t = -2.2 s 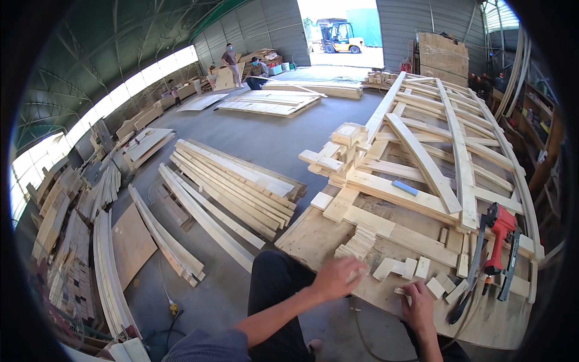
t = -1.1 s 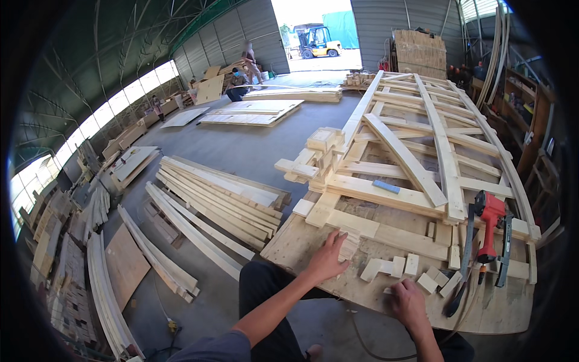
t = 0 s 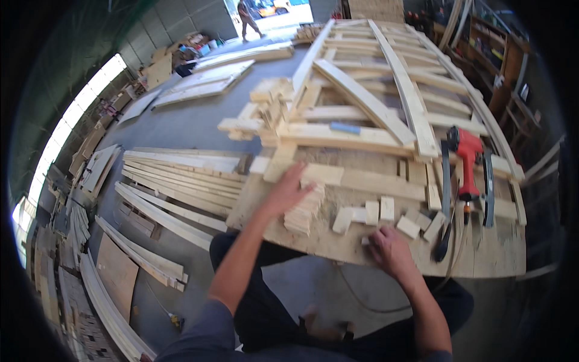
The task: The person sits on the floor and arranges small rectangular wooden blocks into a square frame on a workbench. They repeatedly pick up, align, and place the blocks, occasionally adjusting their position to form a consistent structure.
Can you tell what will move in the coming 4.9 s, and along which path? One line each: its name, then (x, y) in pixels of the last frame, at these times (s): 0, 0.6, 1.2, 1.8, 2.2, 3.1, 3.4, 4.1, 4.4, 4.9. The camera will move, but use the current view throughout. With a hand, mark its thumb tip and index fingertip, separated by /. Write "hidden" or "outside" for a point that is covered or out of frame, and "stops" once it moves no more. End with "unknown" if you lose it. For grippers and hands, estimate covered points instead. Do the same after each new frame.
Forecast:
small rectangular wooden block: (342, 220) (342, 220) (342, 220) (349, 217) (348, 208) (355, 197) (355, 201) (342, 214) (350, 225) (348, 232)
small rectangular wooden block: (358, 214) (358, 214) (358, 214) (358, 214) (358, 214) (358, 214) (354, 232) (369, 218) (367, 226) (363, 234)
short narrow wooden block: (366, 241) (371, 241) (370, 242) (383, 234) (388, 235) (389, 240) stops
left hand: (313, 189)/(308, 166) (290, 234)/(327, 190) (305, 236)/(333, 195) (348, 230)/(352, 208) (349, 218)/(348, 202) (362, 208)/(349, 193) (365, 209)/(352, 196) (348, 221)/(339, 206) (351, 237)/(347, 212) (353, 249)/(353, 217)
right hand: (372, 249)/(374, 242) (372, 250)/(373, 240) (374, 246)/(375, 240) (378, 243)/(381, 235) (384, 240)/(386, 232) (380, 229)/(383, 213) (356, 247)/(363, 225) (375, 234)/(381, 211) (364, 237)/(373, 218) (361, 240)/(367, 223)

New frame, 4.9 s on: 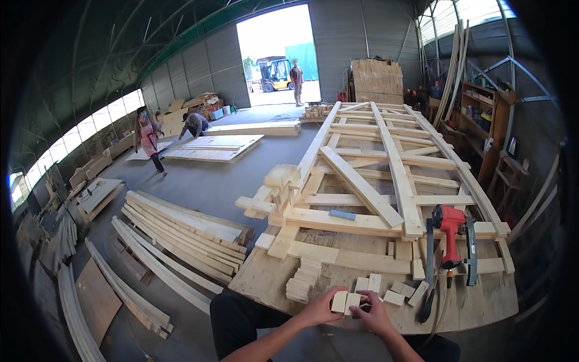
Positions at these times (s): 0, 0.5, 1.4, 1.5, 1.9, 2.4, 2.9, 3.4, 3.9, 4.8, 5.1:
small rectangular wooden block: (339, 301) (341, 303) (352, 305) (351, 306) (348, 308) (347, 303) (336, 295) (337, 282) (338, 287) (341, 291) (341, 291)
small rectangular wooden block: (353, 303) (355, 304) (368, 305) (366, 306) (359, 309) (358, 303) (348, 296) (348, 284) (349, 290) stops
small rectangular wooden block: (375, 282) (375, 282) (375, 282) (375, 282) (375, 282) (375, 282) (375, 282) (374, 285) (371, 294) hidden hidden
left hand: (344, 316)/(344, 290) (348, 317)/(349, 289) (363, 321)/(361, 290) (360, 322)/(361, 291) (356, 323)/(358, 293) (355, 315)/(352, 290) (340, 307)/(340, 286) (336, 295)/(339, 276) (337, 302)/(344, 281) (339, 302)/(346, 286) (339, 303)/(346, 286)
right hand: (351, 309)/(357, 295) (352, 308)/(357, 294) (379, 298)/(356, 295) (376, 299)/(356, 296) (368, 303)/(354, 297) (366, 299)/(353, 295) (382, 288)/(384, 283) (366, 296)/(372, 276) (362, 305)/(369, 283) (361, 308)/(368, 289) (360, 308)/(366, 288)

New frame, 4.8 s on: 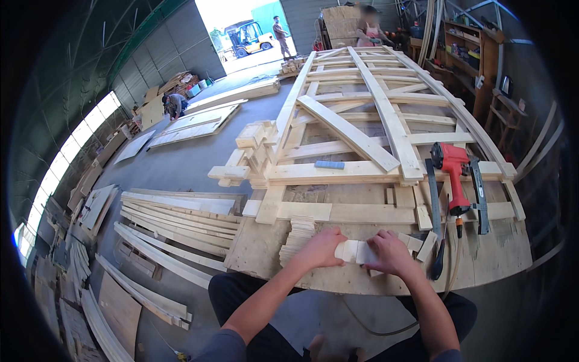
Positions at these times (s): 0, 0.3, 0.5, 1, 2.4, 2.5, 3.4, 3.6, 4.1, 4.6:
small rectangular wooden block: (341, 251) (341, 252) (342, 252) (343, 252) hidden hidden hidden hidden (330, 231) (330, 231)
small rectangular wooden block: (351, 251) (351, 251) (350, 251) (349, 252) (365, 253) (364, 253) (341, 235) (339, 229) hidden hidden
small rectangular wooden block: (364, 252) (363, 252) (362, 253) (360, 253) (377, 253) (377, 253) (353, 240) (351, 234) (355, 235) (356, 236)
small rectangular wooden block: (401, 253) (401, 253) (401, 253) (401, 253) (394, 250) (393, 249) (397, 243) (397, 241) (382, 253) (377, 253)
left hand: (342, 264)/(346, 244) (342, 264)/(346, 244) (342, 263)/(348, 241) (346, 265)/(350, 242) (369, 269)/(369, 241) (368, 268)/(369, 241) (354, 252)/(356, 229) (352, 246)/(353, 223) (360, 254)/(365, 231) (363, 247)/(370, 226)
right hand: (366, 268)/(370, 245) (366, 268)/(368, 244) (363, 268)/(364, 243) (356, 267)/(360, 243) (400, 258)/(398, 237) (400, 258)/(399, 235) (397, 250)/(398, 232) (398, 248)/(400, 233) (392, 243)/(390, 232) (378, 264)/(379, 241)

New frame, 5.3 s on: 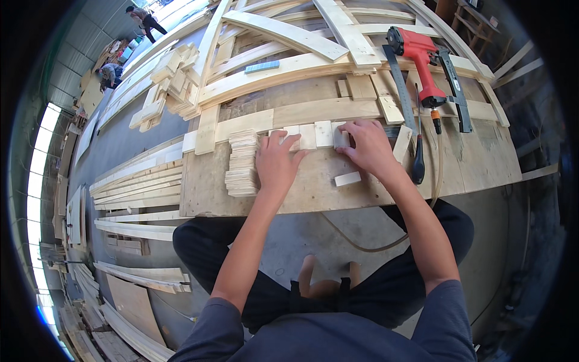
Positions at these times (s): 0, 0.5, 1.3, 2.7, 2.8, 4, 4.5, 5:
narrow wooden block: hidden hidden (366, 147) (328, 172) (327, 171) (331, 174) (315, 167) (315, 166)
narrow wooden block: (402, 144) (402, 144) (402, 144) (402, 144) (402, 144) (366, 151) (349, 167) (343, 167)
short narrow wooden block: (347, 179) (347, 179) (347, 179) (304, 184) (303, 184) (310, 182) (310, 182) (305, 187)
left hand: (305, 153)/(297, 138) (307, 151)/(298, 137) (302, 155)/(294, 140) (308, 189)/(304, 173) (309, 189)/(304, 173) (318, 178)/(325, 159) (308, 179)/(306, 164) (315, 187)/(304, 156)
right hand: (340, 150)/(342, 130) (337, 148)/(342, 130) (377, 122)/(381, 105) (339, 186)/(341, 170) (338, 186)/(340, 170) (370, 159)/(373, 139) (354, 172)/(349, 157) (338, 174)/(340, 158)

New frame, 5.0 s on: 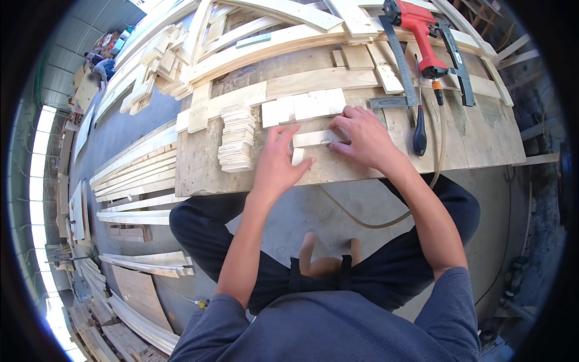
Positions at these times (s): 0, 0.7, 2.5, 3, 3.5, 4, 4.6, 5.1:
narrow wooden block: (310, 138) (321, 135) (319, 133) (319, 133) (319, 133) (322, 133) stops
narrow wooden block: (338, 136) (349, 131) hidden hidden hidden hidden (367, 124) (358, 125)
short narrow wooden block: (298, 157) (277, 141) (278, 129) stops
left hand: (311, 160)/(298, 127) (277, 148)/(280, 135) (285, 134)/(280, 115) (300, 124)/(290, 111) (271, 122)/(266, 109) (277, 141)/(283, 129) (233, 154)/(226, 137) (262, 157)/(240, 129)
right hand: (335, 146)/(337, 129) (346, 140)/(347, 126) (333, 116)/(338, 100) (322, 119)/(331, 101) (327, 123)/(334, 107) (336, 142)/(337, 128) (373, 133)/(375, 113) (357, 146)/(356, 126)

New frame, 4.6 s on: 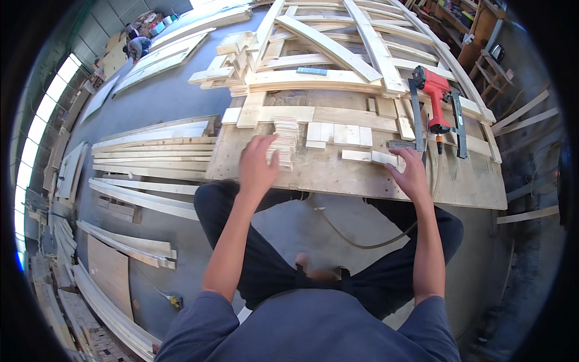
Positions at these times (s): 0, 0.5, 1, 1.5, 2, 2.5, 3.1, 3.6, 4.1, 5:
stack of thin plywood pieces: (281, 160) (283, 157) (256, 153) (249, 154) stops
left hand: (278, 154)/(277, 139) (297, 166)/(287, 137) (265, 156)/(264, 135) (302, 160)/(301, 141) (315, 157)/(312, 143) (315, 157)/(312, 147) (320, 159)/(315, 150) (321, 159)/(315, 149) (318, 160)/(312, 149) (316, 160)/(312, 150)
right hand: (388, 165)/(392, 151) (373, 174)/(376, 158) (366, 170)/(367, 153) (371, 171)/(373, 161) (372, 174)/(372, 164) (371, 177)/(371, 163) (374, 178)/(373, 163) (375, 177)/(373, 162) (371, 178)/(372, 163) (369, 178)/(370, 163)

